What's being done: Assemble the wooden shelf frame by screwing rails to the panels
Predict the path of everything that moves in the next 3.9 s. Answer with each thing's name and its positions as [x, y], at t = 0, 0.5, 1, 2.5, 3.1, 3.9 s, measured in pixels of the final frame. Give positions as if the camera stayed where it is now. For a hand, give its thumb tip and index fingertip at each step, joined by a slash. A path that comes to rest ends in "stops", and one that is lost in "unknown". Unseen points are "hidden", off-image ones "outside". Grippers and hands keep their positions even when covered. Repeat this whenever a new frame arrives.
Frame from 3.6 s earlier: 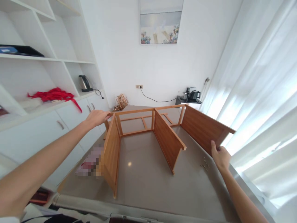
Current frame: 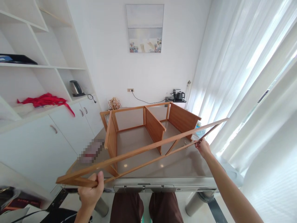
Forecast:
ladder-like wooden side rail frame: [173, 142] [162, 157] [166, 141] hidden [164, 140] [165, 137]
left hand: [101, 173]/[99, 183] [103, 170]/[100, 182] [90, 167]/[89, 180] unknown

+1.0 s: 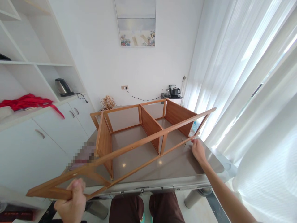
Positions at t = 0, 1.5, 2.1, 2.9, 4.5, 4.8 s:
ladder-like wooden side rail frame: [164, 139] hidden [162, 138] [161, 136] [150, 133] [149, 133]
right hand: [192, 140]/[189, 140] [189, 151]/[185, 147] [190, 128]/[193, 128] [188, 126]/[191, 131] [186, 128]/[188, 132] [186, 128]/[188, 132]

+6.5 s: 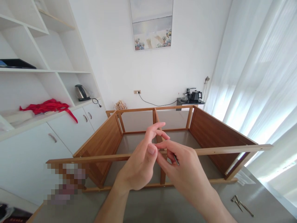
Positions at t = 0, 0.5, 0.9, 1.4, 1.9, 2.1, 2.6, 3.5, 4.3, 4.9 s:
ladder-like wooden side rail frame: [163, 161] [165, 162] [165, 162] [166, 162] [166, 162] [164, 160] [162, 158] [162, 155] [161, 158] [161, 161]
small metal screw: hidden hidden [179, 138] [181, 146] [173, 165] [168, 164] [168, 161] hidden [166, 155] [166, 155]
metal Allen key: [177, 160] [179, 166] [203, 156] [207, 166] [198, 179] [191, 175] [190, 174] [186, 163] [187, 165] [182, 159]
left hand: [150, 143]/[164, 125] [155, 143]/[169, 128] [166, 145]/[170, 139] [166, 159]/[165, 153] [163, 161]/[165, 162] [162, 161]/[164, 163] [162, 160]/[165, 161] [161, 158]/[167, 150] [161, 154]/[170, 148] [161, 155]/[168, 148]
right hand: [159, 151]/[153, 154] [161, 159]/[163, 160] [184, 150]/[184, 148] [189, 156]/[187, 156] [180, 170]/[182, 181] [173, 167]/[177, 178] [173, 166]/[169, 169] [169, 157]/[173, 156] [173, 161]/[170, 154] [180, 171]/[171, 154]

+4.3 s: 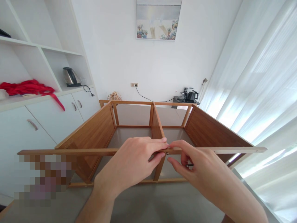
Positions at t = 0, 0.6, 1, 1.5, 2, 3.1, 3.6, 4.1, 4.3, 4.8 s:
ladder-like wooden side rail frame: [162, 157] [163, 159] [163, 159] [162, 158] [162, 158] [160, 157] [161, 160] [159, 161] [159, 162] [158, 164]
metal Allen key: [190, 165] [189, 160] [173, 156] [171, 163] [169, 158] stops
left hand: [163, 152]/[174, 147] [163, 153]/[171, 146] [163, 153]/[171, 146] [161, 154]/[169, 148] [161, 154]/[169, 148] [164, 153]/[168, 150] [162, 153]/[165, 157] [162, 154]/[165, 153] [162, 154]/[165, 153] [162, 155]/[167, 151]
right hand: [174, 159]/[172, 153] [187, 172]/[176, 153] [182, 163]/[174, 152] [174, 171]/[175, 170] [171, 166]/[171, 163] [174, 168]/[168, 162] [174, 169]/[168, 164] [174, 169]/[168, 163] [174, 170]/[168, 164] [175, 172]/[168, 167]

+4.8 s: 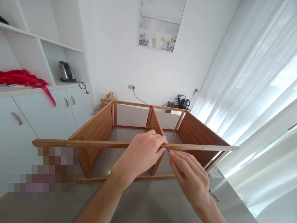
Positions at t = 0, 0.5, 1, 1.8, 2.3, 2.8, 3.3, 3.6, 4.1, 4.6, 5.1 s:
metal Allen key: [168, 151] [169, 150] [169, 150] [168, 150] [168, 150] [163, 158] [160, 158] [159, 155] [157, 155] [161, 147] [173, 147]
left hand: [164, 147]/[168, 144] [164, 148]/[168, 143] [165, 148]/[168, 144] [165, 148]/[168, 145] [165, 148]/[168, 145] [161, 148]/[169, 142] [157, 147]/[169, 141] [156, 145]/[169, 141] [157, 142]/[170, 142] [160, 144]/[170, 143] [168, 151]/[170, 145]
right hand: [174, 161]/[170, 156] [174, 161]/[169, 155] [174, 160]/[169, 153] [171, 163]/[168, 156] [173, 162]/[167, 155] [168, 156]/[166, 152] [166, 158]/[164, 152] [165, 157]/[164, 154] [167, 157]/[163, 152] [167, 154]/[164, 142] [177, 151]/[173, 144]

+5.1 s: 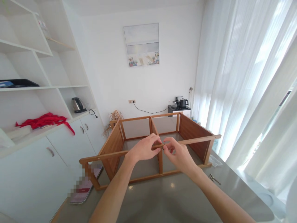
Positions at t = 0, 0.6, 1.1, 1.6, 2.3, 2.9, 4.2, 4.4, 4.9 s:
ladder-like wooden side rail frame: [160, 153] [159, 154] [159, 154] [158, 149] [159, 145] stops
right hand: [165, 147]/[163, 143] [164, 147]/[160, 142] [167, 149]/[163, 144] [169, 148]/[165, 141] [168, 147]/[165, 146] [167, 148]/[164, 147] [170, 149]/[169, 151] [170, 150]/[166, 150] [170, 151]/[168, 154]

